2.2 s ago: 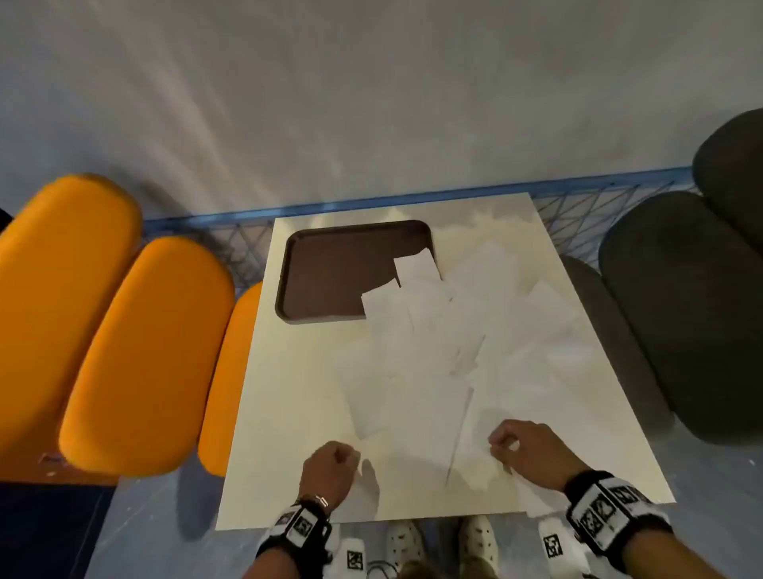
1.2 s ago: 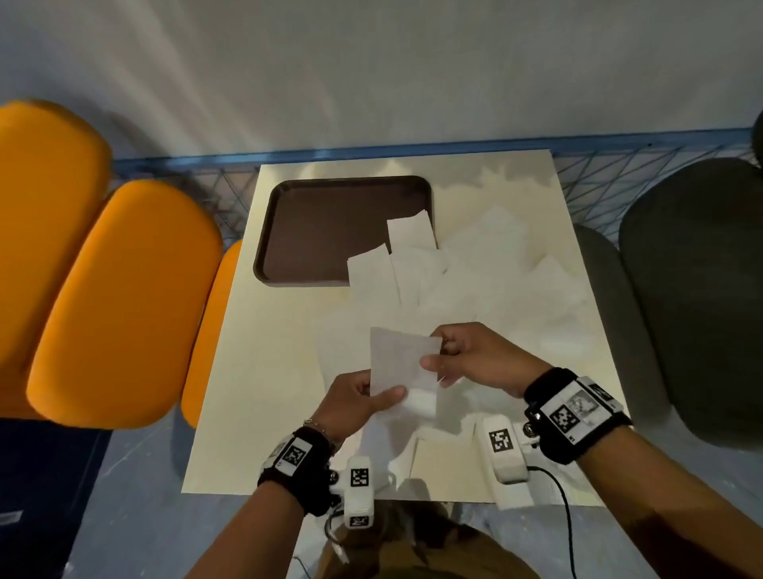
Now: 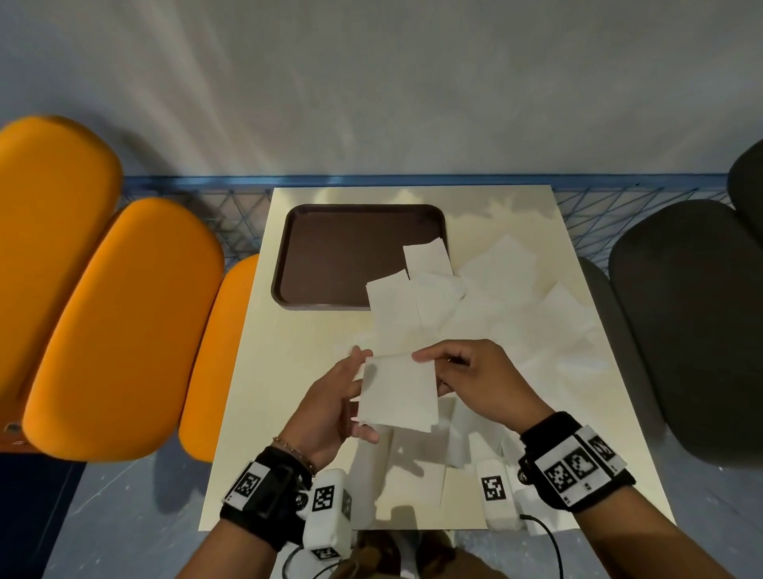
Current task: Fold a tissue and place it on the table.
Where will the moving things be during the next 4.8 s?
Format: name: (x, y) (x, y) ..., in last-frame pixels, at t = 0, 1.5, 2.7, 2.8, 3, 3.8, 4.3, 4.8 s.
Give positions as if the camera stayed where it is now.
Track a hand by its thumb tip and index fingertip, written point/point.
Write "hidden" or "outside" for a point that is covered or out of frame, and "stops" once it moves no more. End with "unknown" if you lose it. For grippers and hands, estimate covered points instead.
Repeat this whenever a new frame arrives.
white paper tissue: (398, 392) (406, 378) (406, 376) (407, 376) (411, 378) (407, 374) (400, 376) (376, 396)
left hand: (364, 353)/(380, 357) (375, 355)/(378, 349) (375, 340)/(371, 332) (376, 339)/(368, 324) (387, 348)/(394, 348) (382, 358)/(394, 366) (374, 361)/(386, 370) (355, 391)/(363, 398)
right hand: (443, 361)/(418, 358) (423, 350)/(430, 350) (433, 350)/(436, 348) (435, 349)/(437, 347) (435, 347)/(439, 346) (441, 345)/(440, 324) (419, 370)/(421, 336) (406, 409)/(400, 387)

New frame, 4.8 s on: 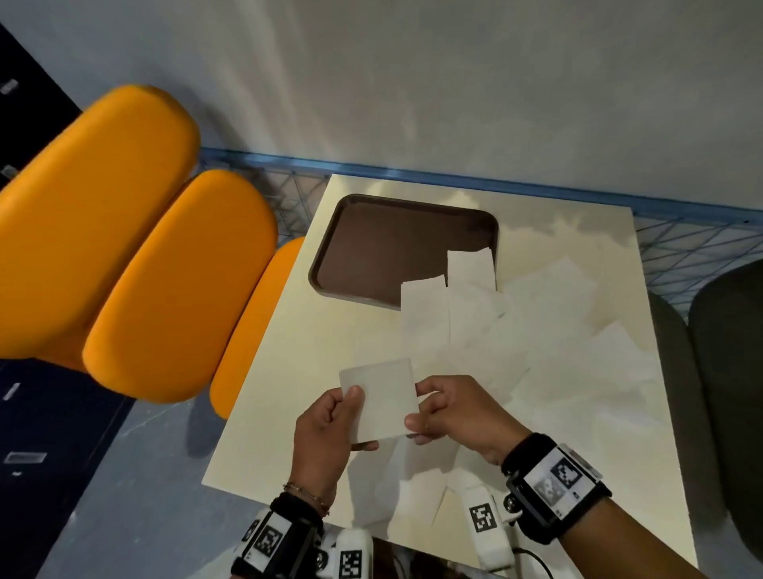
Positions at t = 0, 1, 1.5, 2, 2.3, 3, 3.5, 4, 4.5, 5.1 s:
white paper tissue: (380, 400) (309, 325) (319, 320) stops
white paper tissue: (424, 318) (424, 318) (425, 319) (412, 332) (443, 347) (492, 408) (492, 407) (464, 402) (461, 388) (437, 390)
left hand: (359, 390)/(366, 399) (307, 338)/(303, 351) (323, 334)/(319, 355) (383, 311)/(374, 275) (420, 340)/(421, 318) (502, 397)/(511, 385) (467, 389)/(481, 378) (451, 357)/(460, 342) (430, 338)/(433, 319) (404, 336)/(407, 320)
right hand: (407, 421)/(407, 396) (397, 332)/(420, 313) (424, 331)/(453, 315) (410, 308)/(423, 323) (453, 334)/(456, 336) (494, 397)/(499, 387) (537, 376)/(539, 377) (496, 370)/(498, 370) (489, 342)/(487, 336) (465, 352)/(465, 342)

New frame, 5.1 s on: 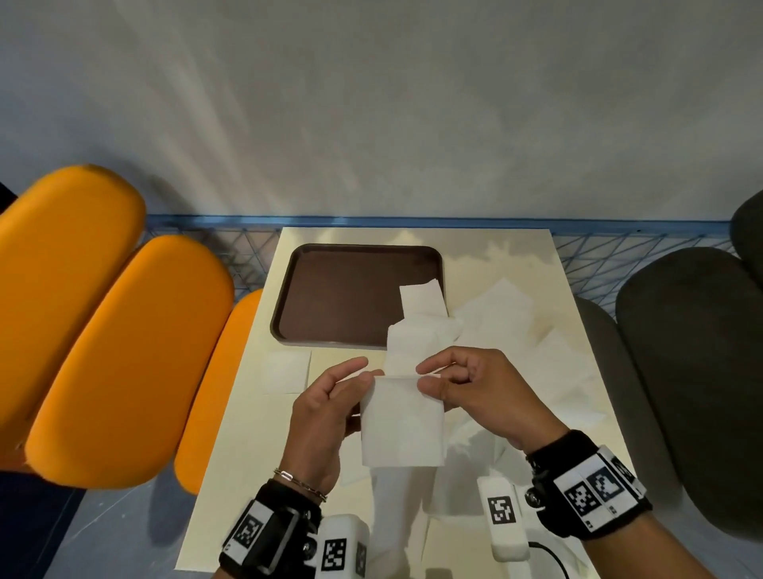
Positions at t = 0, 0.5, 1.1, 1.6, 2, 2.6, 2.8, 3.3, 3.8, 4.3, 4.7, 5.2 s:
white paper tissue: (403, 420) (400, 447) (334, 446) (287, 394) (282, 368) stops
white paper tissue: (341, 394) (341, 394) (341, 394) (341, 394) (341, 394) (341, 394) (341, 394) (344, 404) (356, 411) (362, 425) (350, 420) (372, 441)
left hand: (366, 375)/(367, 359) (383, 426)/(379, 427) (319, 423)/(303, 408) (272, 399)/(279, 406) (265, 370)/(265, 376) (273, 369)/(266, 372) (279, 372)/(259, 370) (337, 421)/(325, 406) (353, 432)/(337, 411) (351, 446)/(320, 407) (365, 420)/(361, 412) (365, 425)/(362, 412)
right hand: (421, 381)/(420, 371) (403, 412)/(404, 409) (341, 423)/(346, 421) (303, 380)/(306, 382) (293, 367)/(302, 366) (298, 364)/(311, 360) (331, 402)/(333, 363) (352, 389)/(351, 379) (368, 386)/(363, 372) (381, 396)/(370, 373) (356, 391)/(349, 372) (396, 422)/(394, 410)

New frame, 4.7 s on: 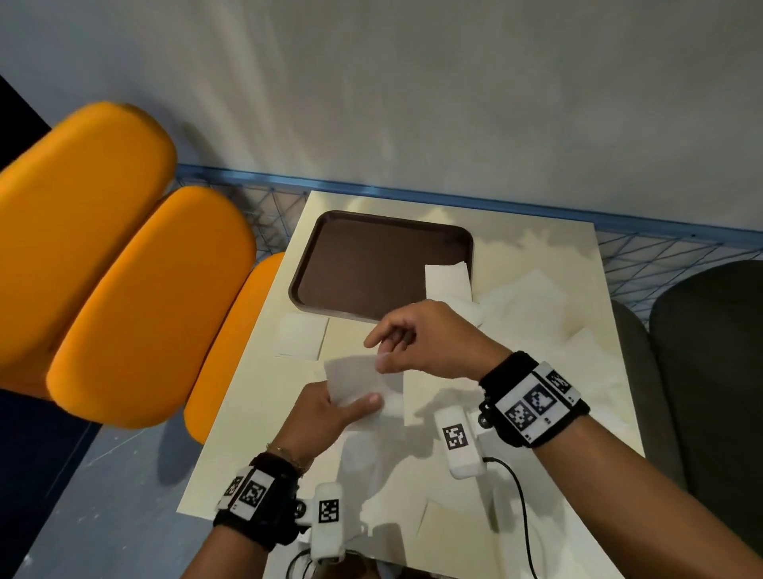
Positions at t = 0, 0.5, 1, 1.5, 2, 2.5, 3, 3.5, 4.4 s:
white paper tissue: (366, 394) (390, 426) (360, 423) (338, 363) (354, 402) (373, 418) (379, 419) (373, 412) (363, 378)
left hand: (379, 396)/(375, 387) (380, 402)/(377, 387) (329, 392)/(337, 360) (384, 437)/(369, 388) (358, 392)/(360, 382) (368, 398)/(370, 389) (377, 400)/(375, 399) (371, 399)/(375, 388) (347, 349)/(348, 338)
right hand: (374, 366)/(369, 345) (413, 403)/(411, 391) (406, 371)/(394, 366) (393, 341)/(379, 338) (407, 371)/(392, 367) (417, 380)/(407, 377) (397, 383)/(400, 366) (379, 398)/(382, 371) (387, 348)/(388, 341)

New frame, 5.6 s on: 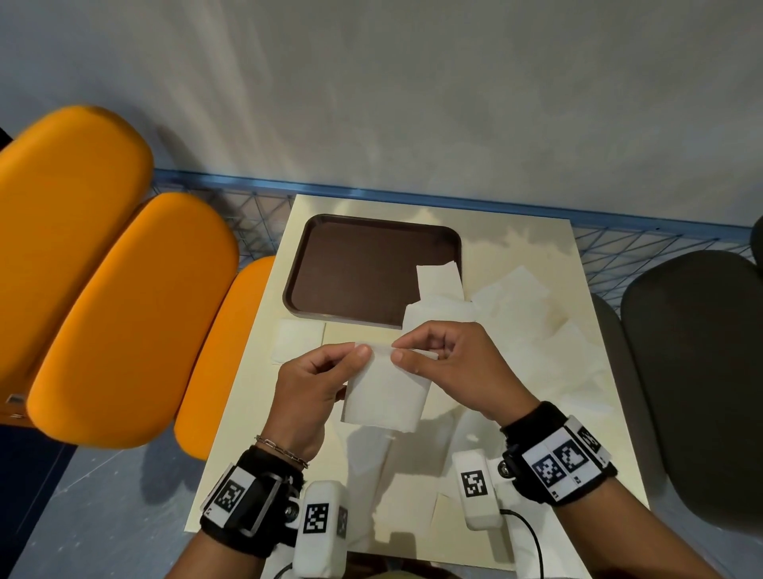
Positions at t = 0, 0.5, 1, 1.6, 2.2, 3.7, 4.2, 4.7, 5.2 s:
white paper tissue: (386, 388) (385, 384) (381, 404) (355, 413) (302, 343) stops
white paper tissue: hidden hidden hidden hidden (351, 395) (354, 406) (348, 402) (367, 376) (388, 400)
left hand: (360, 350)/(364, 348) (354, 347)/(357, 345) (350, 369)/(349, 375) (330, 413)/(314, 398) (295, 340)/(269, 353) (289, 340)/(287, 348) (298, 332)/(274, 334) (354, 363)/(354, 367) (366, 382)/(376, 375)
right hand: (399, 355)/(399, 348) (418, 342)/(418, 327) (407, 399)/(412, 400) (395, 410)/(387, 394) (360, 391)/(367, 354) (375, 396)/(378, 380) (365, 388)/(375, 384) (386, 368)/(387, 356) (432, 376)/(415, 367)

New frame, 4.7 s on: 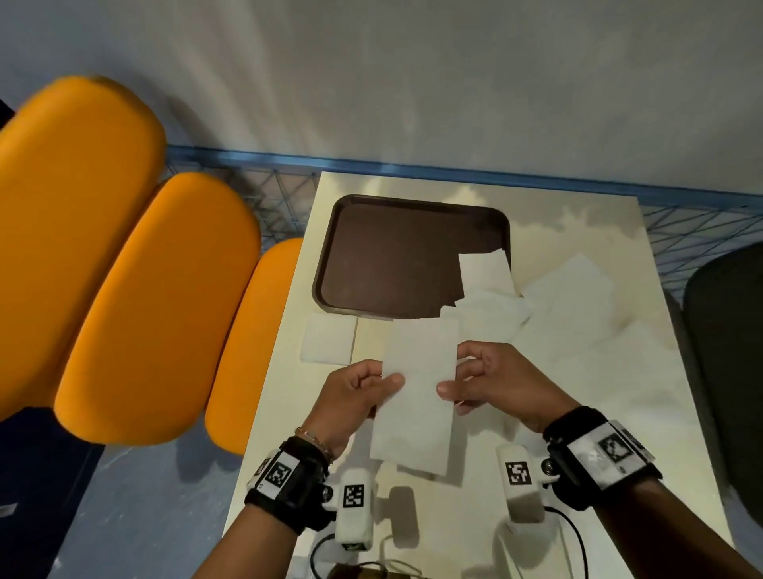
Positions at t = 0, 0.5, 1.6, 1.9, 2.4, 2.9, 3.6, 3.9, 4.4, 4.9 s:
white paper tissue: (416, 395) (446, 433) (540, 475) (533, 486) (531, 492) (535, 469) (523, 494) (539, 500) (524, 490) (524, 491)
left hand: (401, 380)/(399, 382) (419, 409)/(432, 401) (512, 450)/(508, 445) (515, 457)/(494, 430) (498, 441)/(501, 443) (502, 432)/(485, 426) (481, 453)/(449, 411) (486, 462)/(476, 430) (459, 448)/(467, 431) (463, 452)/(476, 430)
right hand: (440, 389)/(439, 372) (499, 404)/(480, 396) (574, 446)/(570, 421) (555, 456)/(562, 451) (563, 473)/(576, 475) (573, 435)/(581, 440) (563, 449)/(563, 441) (568, 452)/(566, 439) (552, 448)/(550, 435) (541, 442)/(540, 429)

